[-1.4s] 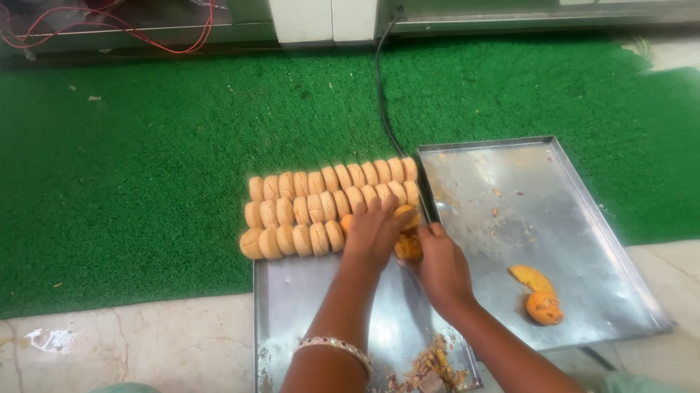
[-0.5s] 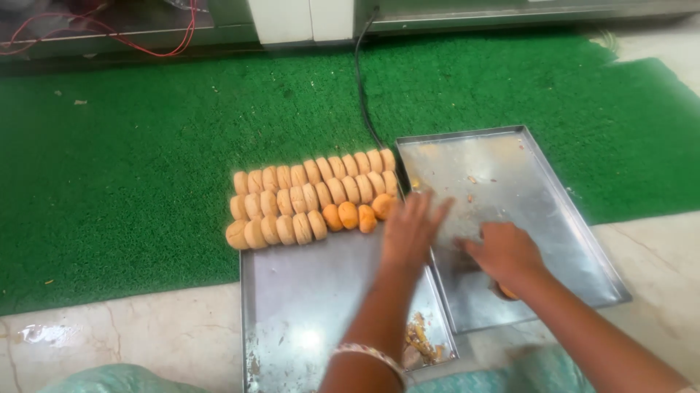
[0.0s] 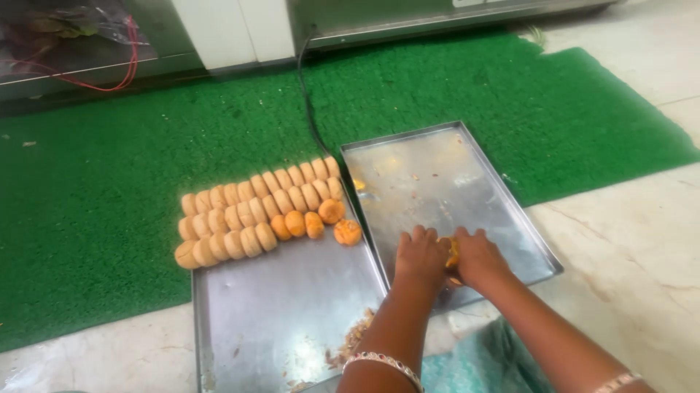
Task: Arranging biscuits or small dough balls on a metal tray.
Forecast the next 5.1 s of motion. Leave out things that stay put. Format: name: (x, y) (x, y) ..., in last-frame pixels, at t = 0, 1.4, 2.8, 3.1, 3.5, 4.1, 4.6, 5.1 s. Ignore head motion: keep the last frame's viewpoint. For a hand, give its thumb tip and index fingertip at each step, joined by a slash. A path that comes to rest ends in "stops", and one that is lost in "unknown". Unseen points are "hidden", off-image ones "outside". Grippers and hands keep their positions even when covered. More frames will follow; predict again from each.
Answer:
metal tray with rows of biscuits: (287, 282) (287, 282) (287, 282) (287, 282) (287, 282) (288, 283) (280, 246) (261, 201)
round orange biscuit with nut topping: (456, 277) (474, 206) (298, 260) (296, 236) (294, 207) (291, 168) stops
broken yellow half biscuit: (450, 251) hidden (429, 254) stops
left hand: (442, 272)/(442, 246) (442, 260)/(443, 243) (289, 271)/(287, 265) (302, 279)/(303, 265) (327, 284)/(318, 256) (325, 290)/(314, 257) (311, 264)/(308, 236) (279, 241)/(286, 221)
right hand: (448, 276)/(461, 243) (457, 213)/(467, 206) (315, 269)/(301, 256) (328, 258)/(314, 252) (334, 258)/(316, 246) outside/(302, 373) (299, 359)/(279, 361) (287, 280)/(293, 268)

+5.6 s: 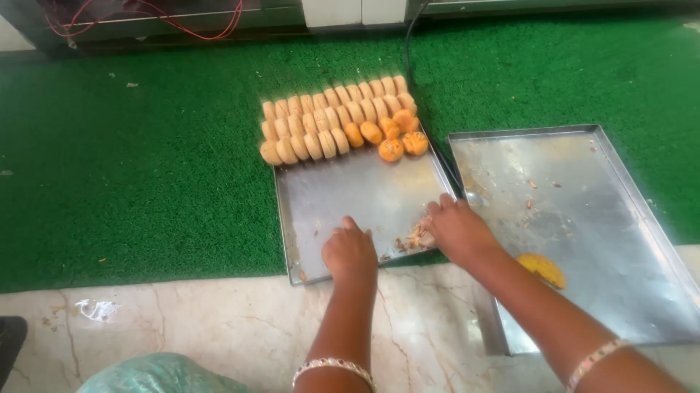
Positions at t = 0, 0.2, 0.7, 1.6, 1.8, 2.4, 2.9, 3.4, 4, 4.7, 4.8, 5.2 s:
pile of biscuit crumbs: (418, 236) (414, 236) hidden hidden (428, 240) hidden hidden (405, 223) (537, 238) stops
left hand: (370, 233)/(350, 232) (363, 249)/(356, 248) (356, 220)/(353, 230) (381, 213)/(378, 230) (421, 195)/(413, 217) (433, 211)/(421, 218) (389, 221)/(382, 234) (392, 221)/(384, 235) (479, 231)/(451, 232) (389, 235)/(379, 241) (376, 237)/(369, 241) (386, 228)/(378, 240)
right hand: (428, 225)/(435, 217) (416, 247)/(432, 238) (381, 243)/(396, 227) (385, 204)/(392, 220) (417, 195)/(425, 211) (463, 199)/(466, 198) (393, 231)/(403, 231) (407, 237)/(417, 234) (484, 231)/(478, 216) (391, 242)/(399, 251) (386, 245)/(391, 247) (403, 240)/(406, 240)

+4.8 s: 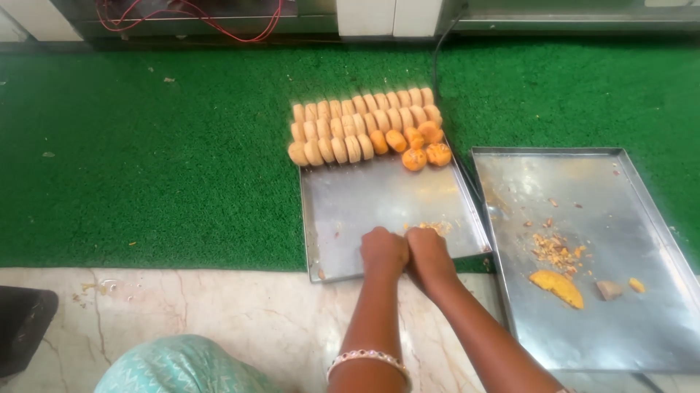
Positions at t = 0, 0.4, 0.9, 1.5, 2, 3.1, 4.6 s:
left hand: (396, 240)/(388, 244) (406, 232)/(396, 244) (390, 210)/(388, 209) (327, 205)/(332, 201) (365, 227)/(372, 227) (344, 225)/(340, 240) (353, 222)/(352, 222)
right hand: (406, 248)/(410, 250) (423, 245)/(425, 245) (415, 222)/(405, 219) (324, 274)/(307, 252) (316, 291)/(325, 288) (451, 233)/(450, 230) (368, 257)/(339, 253)

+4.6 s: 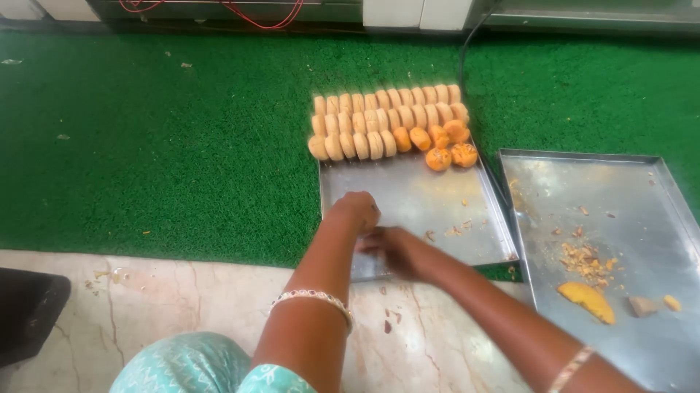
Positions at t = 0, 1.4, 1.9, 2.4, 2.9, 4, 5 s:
left hand: (372, 217)/(370, 217) (360, 228)/(351, 229) (373, 235)/(366, 234) (422, 231)/(414, 232) (408, 251)/(408, 255) (567, 241)/(561, 221) (368, 250)/(355, 230)
right hand: (388, 254)/(357, 249) (404, 276)/(399, 273) (470, 275)/(464, 273) (506, 215)/(494, 202) (456, 242)/(456, 242) (580, 241)/(576, 229) (420, 254)/(413, 244)

